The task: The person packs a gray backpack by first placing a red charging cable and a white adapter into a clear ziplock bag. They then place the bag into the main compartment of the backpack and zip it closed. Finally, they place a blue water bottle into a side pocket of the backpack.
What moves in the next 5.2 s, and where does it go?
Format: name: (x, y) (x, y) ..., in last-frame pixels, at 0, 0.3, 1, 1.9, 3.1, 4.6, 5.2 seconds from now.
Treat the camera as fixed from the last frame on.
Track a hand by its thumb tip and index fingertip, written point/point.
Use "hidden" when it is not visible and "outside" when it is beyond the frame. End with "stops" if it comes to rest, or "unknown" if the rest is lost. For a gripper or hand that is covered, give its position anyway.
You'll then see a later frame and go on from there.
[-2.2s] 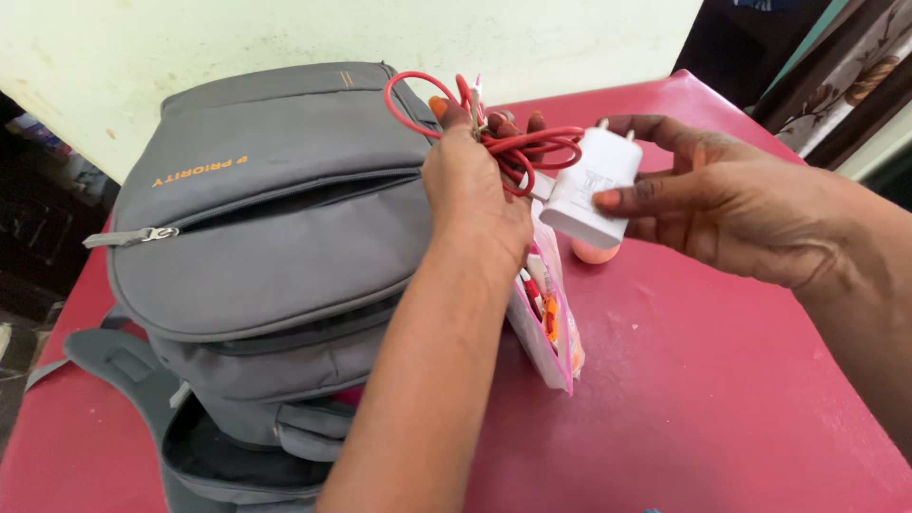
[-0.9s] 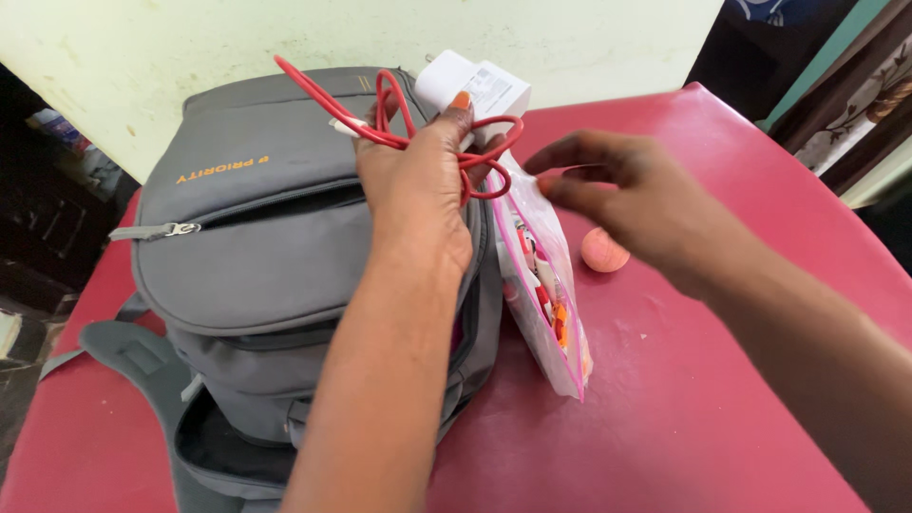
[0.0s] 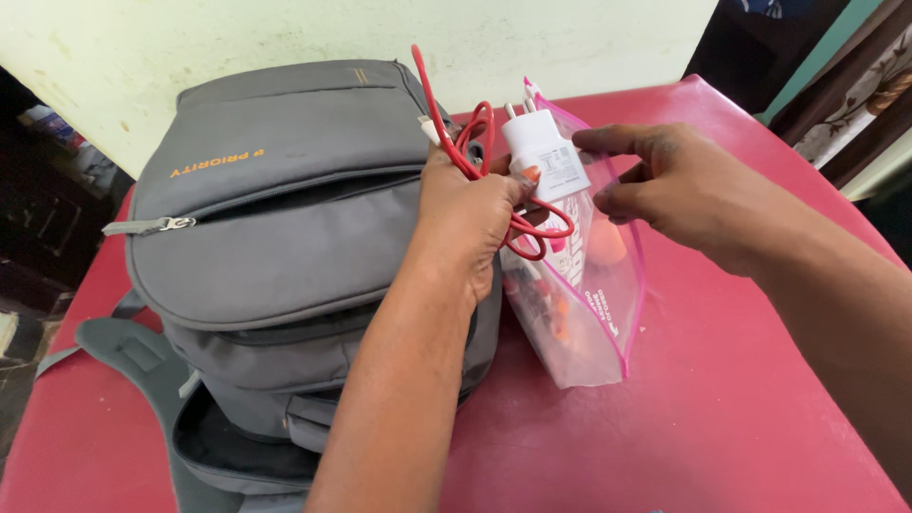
red charging cable: (484, 168) (508, 175) (578, 147) (574, 155) (550, 148) (571, 237) (573, 239)
clear ziplock bag with pink seal: (573, 264) (575, 264) (592, 261) (597, 237) (590, 253) (579, 246) (582, 247)
left hand: (527, 182)/(485, 122) (538, 179)/(513, 121) (593, 170)/(526, 144) (543, 174)/(534, 154) (542, 187)/(534, 164) (527, 184)/(519, 135) (530, 192)/(531, 149)
right hand: (598, 205)/(580, 146) (596, 202)/(578, 152) (615, 207)/(590, 155) (648, 172)/(594, 106) (567, 220)/(559, 212) (514, 180)/(519, 170) (542, 193)/(539, 188)

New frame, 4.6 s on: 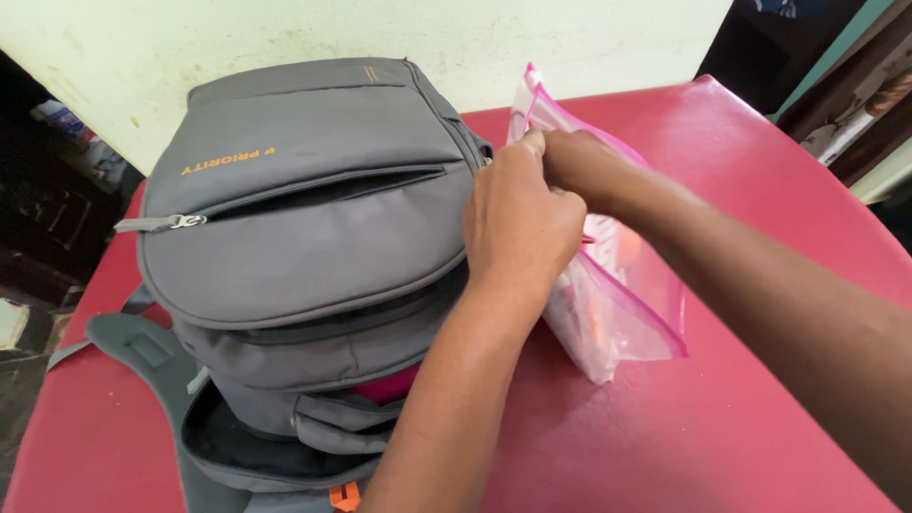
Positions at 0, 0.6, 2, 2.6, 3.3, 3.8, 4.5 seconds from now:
red charging cable: (586, 239) (589, 241) hidden hidden (513, 252) (590, 267) (696, 288)
clear ziplock bag with pink seal: (598, 249) (602, 252) (533, 272) (525, 278) (514, 282) (637, 290) (719, 360)
left hand: (547, 185)/(540, 134) (550, 193)/(551, 149) (477, 181)/(469, 137) (482, 109)/(466, 99) (454, 137)/(452, 138) (644, 97)/(632, 75) (639, 213)/(623, 202)
right hand: (530, 180)/(534, 169) (558, 194)/(554, 188) (511, 217)/(502, 184) (497, 217)/(483, 203) (537, 145)/(537, 137) (616, 293)/(584, 300) (834, 347)/(810, 345)

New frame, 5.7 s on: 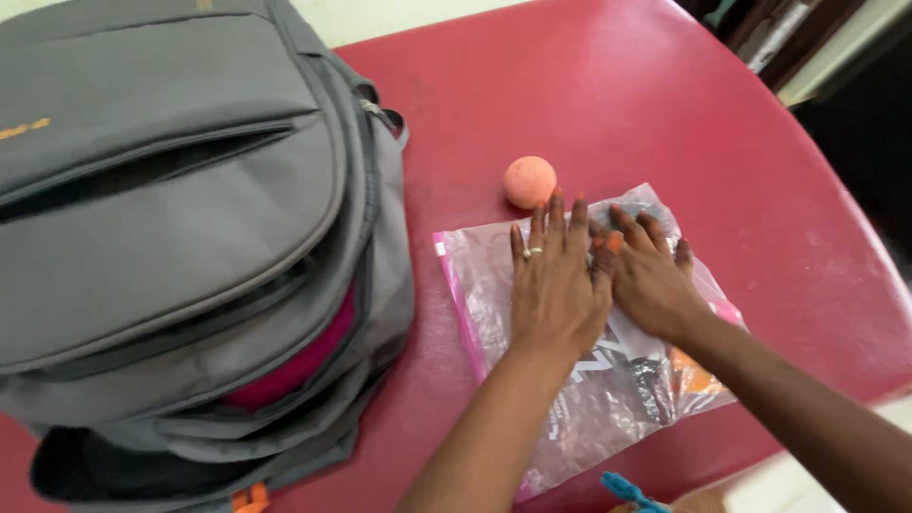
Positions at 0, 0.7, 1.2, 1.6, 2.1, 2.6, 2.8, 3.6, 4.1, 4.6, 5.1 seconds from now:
left hand: (603, 248)/(567, 200) (611, 277)/(565, 231) (582, 291)/(544, 246) (541, 313)/(511, 260) (565, 357)/(511, 275) (560, 384)/(505, 279) (556, 398)/(505, 281) (550, 429)/(508, 281) unknown
right hand: (597, 256)/(589, 212) (607, 253)/(603, 207) (582, 272)/(569, 234) (563, 342)/(561, 258) (562, 345)/(562, 265) (579, 418)/(541, 312) (570, 413)/(538, 310) (637, 350)/(704, 283) (619, 329)/(659, 263) (579, 314)/(586, 218) (555, 361)/(516, 255)

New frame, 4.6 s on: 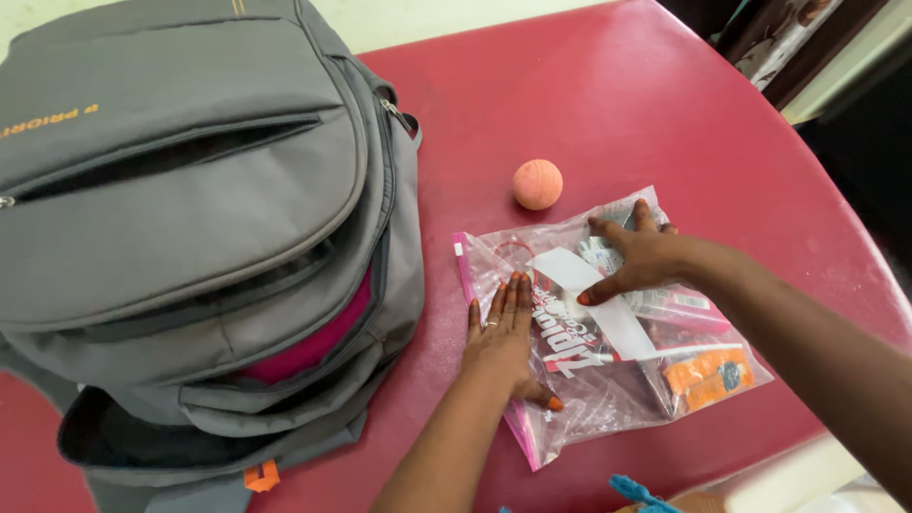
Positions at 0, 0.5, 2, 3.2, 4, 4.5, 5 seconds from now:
left hand: (554, 414)/(518, 274) (553, 412)/(512, 277) (528, 463)/(483, 317) (502, 330)/(453, 255) (463, 246)/(462, 257) (473, 248)/(459, 255) (474, 259)/(464, 269)
right hand: (586, 307)/(594, 218) (563, 349)/(527, 251) (548, 390)/(489, 270) (512, 351)/(462, 252) (507, 295)/(466, 244) (471, 240)/(470, 237) (463, 243)/(470, 237)

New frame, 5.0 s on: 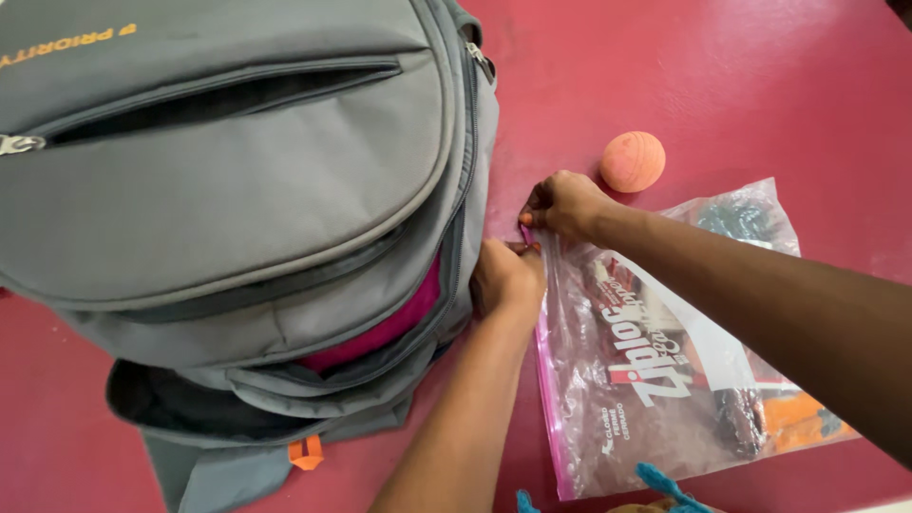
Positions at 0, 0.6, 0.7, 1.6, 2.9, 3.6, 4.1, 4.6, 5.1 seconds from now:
clear ziplock bag with pink seal: (677, 339) (669, 337) (666, 343) (660, 347) (672, 350) stops
left hand: (537, 242)/(523, 251) (532, 292)/(523, 303) (531, 291)/(521, 298) (523, 298)/(513, 297) (665, 406)/(617, 266) (655, 461)/(634, 290) (659, 461)/(598, 303) (637, 471)/(583, 315) (619, 488)/(566, 340)
right hand: (525, 220)/(532, 215) (517, 221)/(524, 210) (518, 231)/(522, 202) (609, 306)/(618, 239) (687, 420)/(675, 260) (682, 432)/(687, 285) (668, 426)/(619, 285) (643, 424)/(593, 282) (633, 426)/(583, 286)

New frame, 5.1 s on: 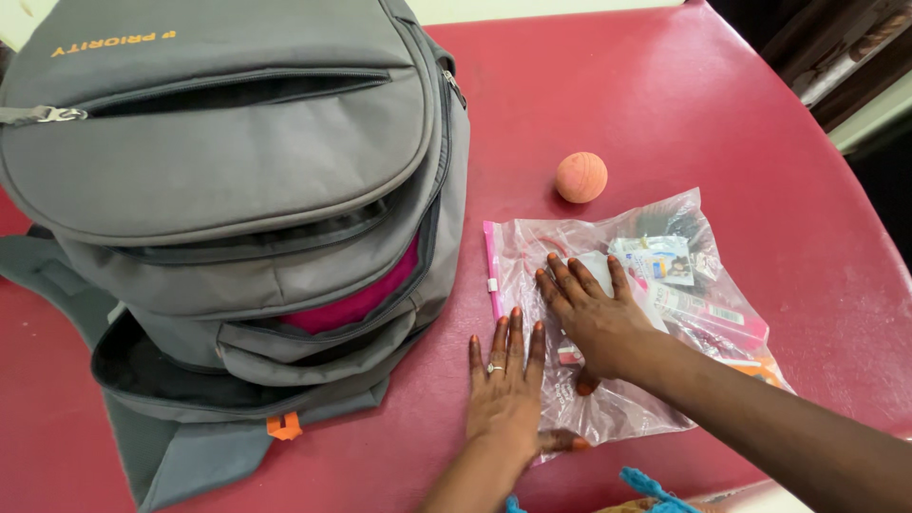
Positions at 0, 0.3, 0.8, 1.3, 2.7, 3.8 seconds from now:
left hand: (584, 452)/(532, 320) (566, 454)/(580, 382) (527, 471)/(527, 455) (523, 477)/(526, 469) (501, 269)/(486, 268) (512, 309)/(496, 313)
right hand: (594, 393)/(545, 271) (590, 389)/(540, 268) (590, 393)/(540, 267) (581, 399)/(531, 269) (565, 359)/(491, 247) unknown

